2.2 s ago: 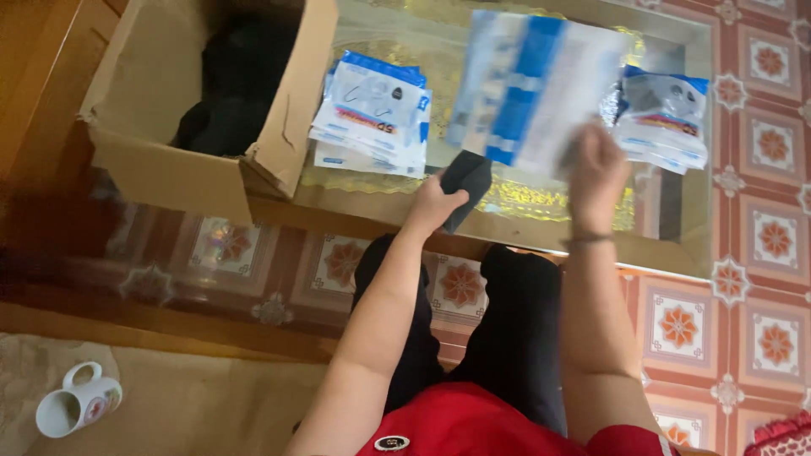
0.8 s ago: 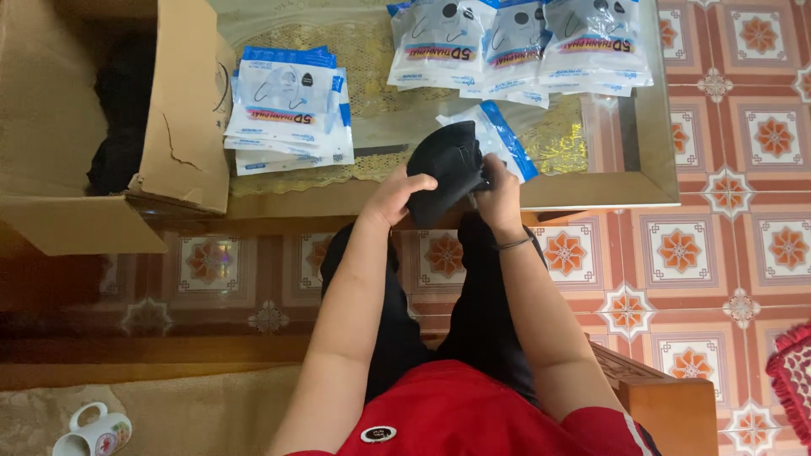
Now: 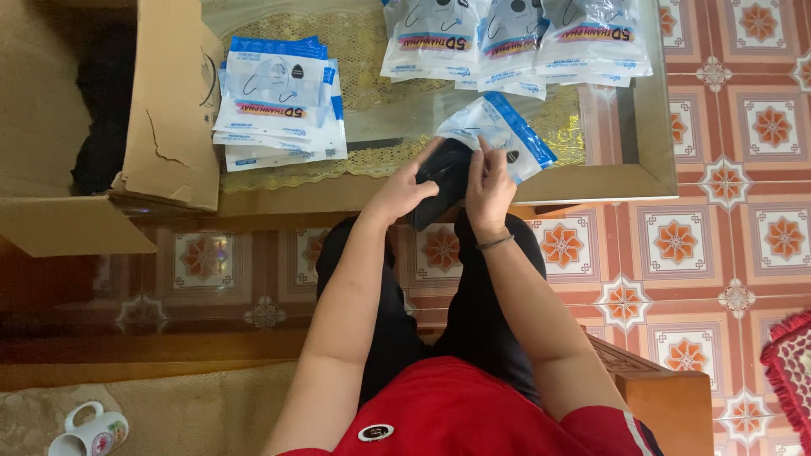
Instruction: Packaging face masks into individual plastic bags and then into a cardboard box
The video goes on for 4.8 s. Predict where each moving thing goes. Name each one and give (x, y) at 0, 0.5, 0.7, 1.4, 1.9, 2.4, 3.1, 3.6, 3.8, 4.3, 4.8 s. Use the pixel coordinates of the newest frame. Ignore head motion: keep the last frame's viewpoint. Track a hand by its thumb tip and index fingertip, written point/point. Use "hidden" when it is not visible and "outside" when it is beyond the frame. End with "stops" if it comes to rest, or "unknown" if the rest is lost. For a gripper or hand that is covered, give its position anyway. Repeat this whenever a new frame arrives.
blue and white plastic mask bag: (497, 137) (456, 130) (440, 142) (448, 136) (435, 147) (438, 145) (516, 31) stops
small stack of black face masks: (442, 180) (426, 175) hidden hidden hidden hidden hidden hidden hidden hidden hidden
left hand: (441, 189)/(441, 135) (435, 162)/(429, 145) (437, 164)/(430, 150) (418, 169)/(416, 171) (406, 160)/(399, 152) (415, 182)/(408, 164) (409, 158)/(406, 152) (377, 162)/(380, 154) (278, 152)/(284, 138) (124, 140)/(84, 114) (159, 165)/(126, 127)
right hand: (478, 152)/(482, 161) (446, 163)/(445, 137) (431, 179)/(423, 163) (440, 168)/(448, 172) (435, 174)/(463, 142) (458, 179)/(465, 164) (537, 58)/(555, 43) (467, 126)/(457, 123) (357, 194)/(366, 151) (338, 208)/(356, 151) (336, 207)/(354, 150)

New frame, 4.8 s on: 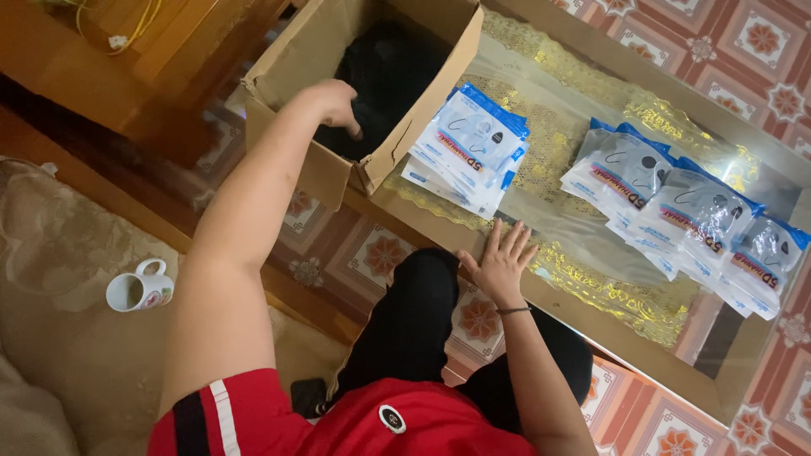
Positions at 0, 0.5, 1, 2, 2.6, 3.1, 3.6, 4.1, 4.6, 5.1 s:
thick stack of black face masks: hidden (338, 88) (333, 59) (549, 268) (582, 266) (585, 275) (590, 290) (589, 271) (585, 276) (583, 278)
left hand: (362, 140)/(354, 94) (339, 106)/(338, 85) (322, 44)/outside (532, 281)/(535, 242) (555, 278)/(555, 254) (595, 280)/(585, 236) (584, 286)/(580, 256) (577, 262)/(567, 240) (557, 261)/(560, 251) (556, 265)/(555, 257)
right hand: (458, 252)/(501, 219) (459, 253)/(500, 221) (459, 253)/(500, 220) (545, 281)/(570, 258) (571, 284)/(616, 270) (602, 290)/(590, 285) (614, 288)/(581, 273) (615, 276)/(590, 266) (605, 278)/(585, 269) (596, 278)/(585, 271)

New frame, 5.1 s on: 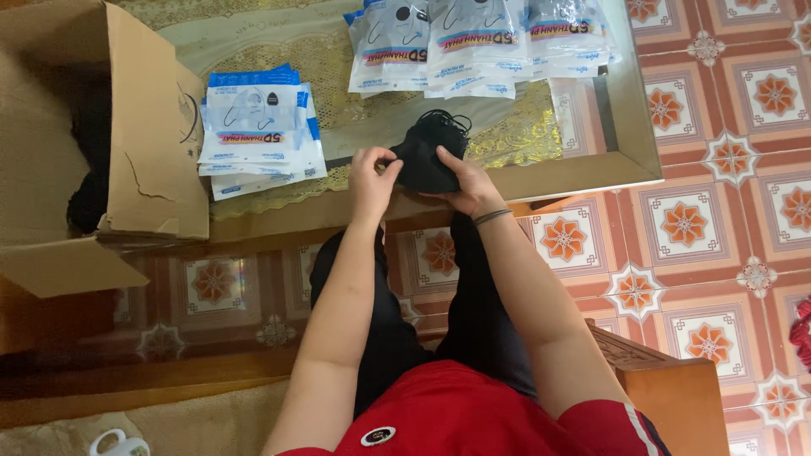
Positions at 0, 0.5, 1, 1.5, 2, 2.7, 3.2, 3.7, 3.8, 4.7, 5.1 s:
thick stack of black face masks: (431, 155) (453, 147) (455, 146) (440, 151) (444, 154) (456, 145) (439, 152) (437, 155) (437, 156) (453, 152) (461, 142)
black face mask: hidden (405, 140) (395, 166) (397, 172) hidden hidden hidden hidden hidden hidden hidden
black face mask: hidden hidden hidden hidden (417, 159) (384, 165) (385, 169) (385, 169) (385, 169) (385, 169) hidden
black face mask: hidden hidden hidden hidden hidden hidden hidden hidden hidden (399, 146) (385, 164)
left hand: (402, 163)/(394, 157) (369, 143)/(360, 141) (369, 169)/(366, 160) (405, 159)/(392, 149) (398, 164)/(395, 157) (362, 173)/(362, 160) (370, 157)/(368, 151) (407, 165)/(389, 145) (409, 169)/(393, 150) (368, 152)/(365, 139) (353, 169)/(357, 160)
right hand: (437, 146)/(432, 148) (456, 147)/(453, 149) (474, 144)/(469, 147) (451, 152)/(449, 148) (450, 150)/(447, 149) (482, 139)/(470, 147) (459, 146)/(454, 152) (449, 151)/(444, 153) (447, 151)/(442, 154) (456, 151)/(454, 150) (480, 143)/(477, 148)

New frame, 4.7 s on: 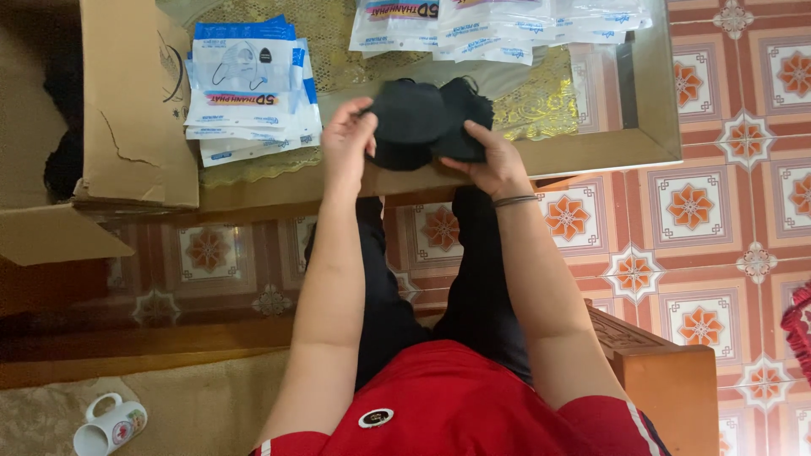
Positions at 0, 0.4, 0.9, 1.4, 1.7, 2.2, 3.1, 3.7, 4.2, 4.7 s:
thick stack of black face masks: (464, 122) (472, 111) (445, 120) (439, 128) (444, 120) (440, 126) (463, 111) (439, 126) (456, 124) (474, 107)
black face mask: (408, 113) (390, 132) (393, 137) (393, 137) (393, 137) hidden hidden hidden hidden hidden
black face mask: hidden hidden hidden hidden hidden (429, 128) (397, 131) (398, 136) hidden hidden
black face mask: hidden hidden hidden hidden hidden hidden hidden hidden (416, 120) (400, 132)
left hand: (372, 118)/(369, 103) (355, 137)/(359, 127) (397, 166)/(372, 110) (404, 167)/(378, 109) (398, 129)/(383, 105) (402, 131)/(392, 122) (365, 144)/(363, 133) (396, 131)/(382, 110) (381, 124)/(380, 120) (367, 144)/(366, 131)
right hand: (466, 121)/(465, 120) (493, 113)/(489, 118) (465, 122)/(462, 123) (454, 128)/(448, 121) (465, 125)/(461, 119) (451, 132)/(450, 122) (481, 120)/(485, 117) (449, 135)/(448, 126) (459, 130)/(461, 120) (485, 115)/(490, 110)

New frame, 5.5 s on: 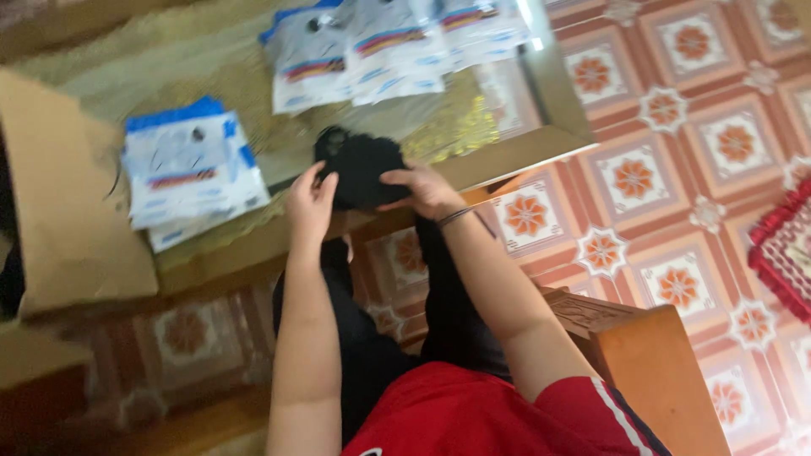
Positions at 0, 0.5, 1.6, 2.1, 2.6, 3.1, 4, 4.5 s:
thick stack of black face masks: (367, 171) (368, 166) (370, 161) (362, 171) (368, 168) (396, 135) (366, 163) (363, 165)
black face mask: hidden (354, 170) (327, 180) (330, 174) hidden hidden hidden hidden
black face mask: hidden hidden hidden hidden (354, 172) (330, 178) stops
left hand: (334, 176)/(322, 164) (324, 174)/(320, 171) (303, 191)/(293, 180) (328, 176)/(319, 166) (320, 181)/(318, 175) (299, 191)/(299, 184) (352, 211)/(310, 161) (356, 213)/(313, 159)
right hand: (380, 179)/(378, 161) (379, 169)/(376, 155) (384, 157)/(376, 153) (370, 171)/(368, 159) (376, 163)/(376, 153) (412, 140)/(415, 136) (380, 163)/(377, 156) (376, 166)/(372, 158)

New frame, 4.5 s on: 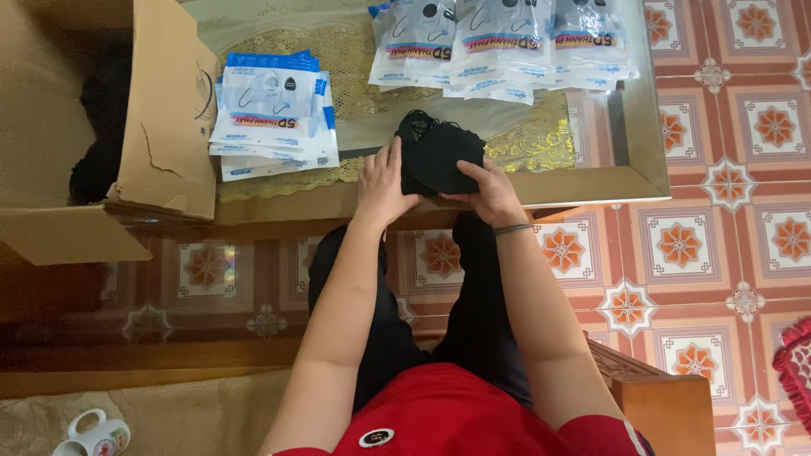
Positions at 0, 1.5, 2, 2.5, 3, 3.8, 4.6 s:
thick stack of black face masks: (445, 157) (490, 135) (453, 151) (446, 159) (489, 138) (455, 150) (444, 162)
black face mask: hidden hidden hidden (434, 162) (413, 134) (405, 164) hidden
left hand: (421, 200)/(397, 138) (382, 162)/(381, 156) (386, 152)/(382, 150) (405, 162)/(401, 155) (382, 148)/(381, 143) (380, 168)/(380, 159) (403, 166)/(399, 148)
right hand: (457, 161)/(455, 153) (498, 143)/(504, 141) (462, 154)/(467, 148) (448, 165)/(455, 157) (508, 139)/(502, 140) (473, 153)/(469, 147) (452, 162)/(452, 153)

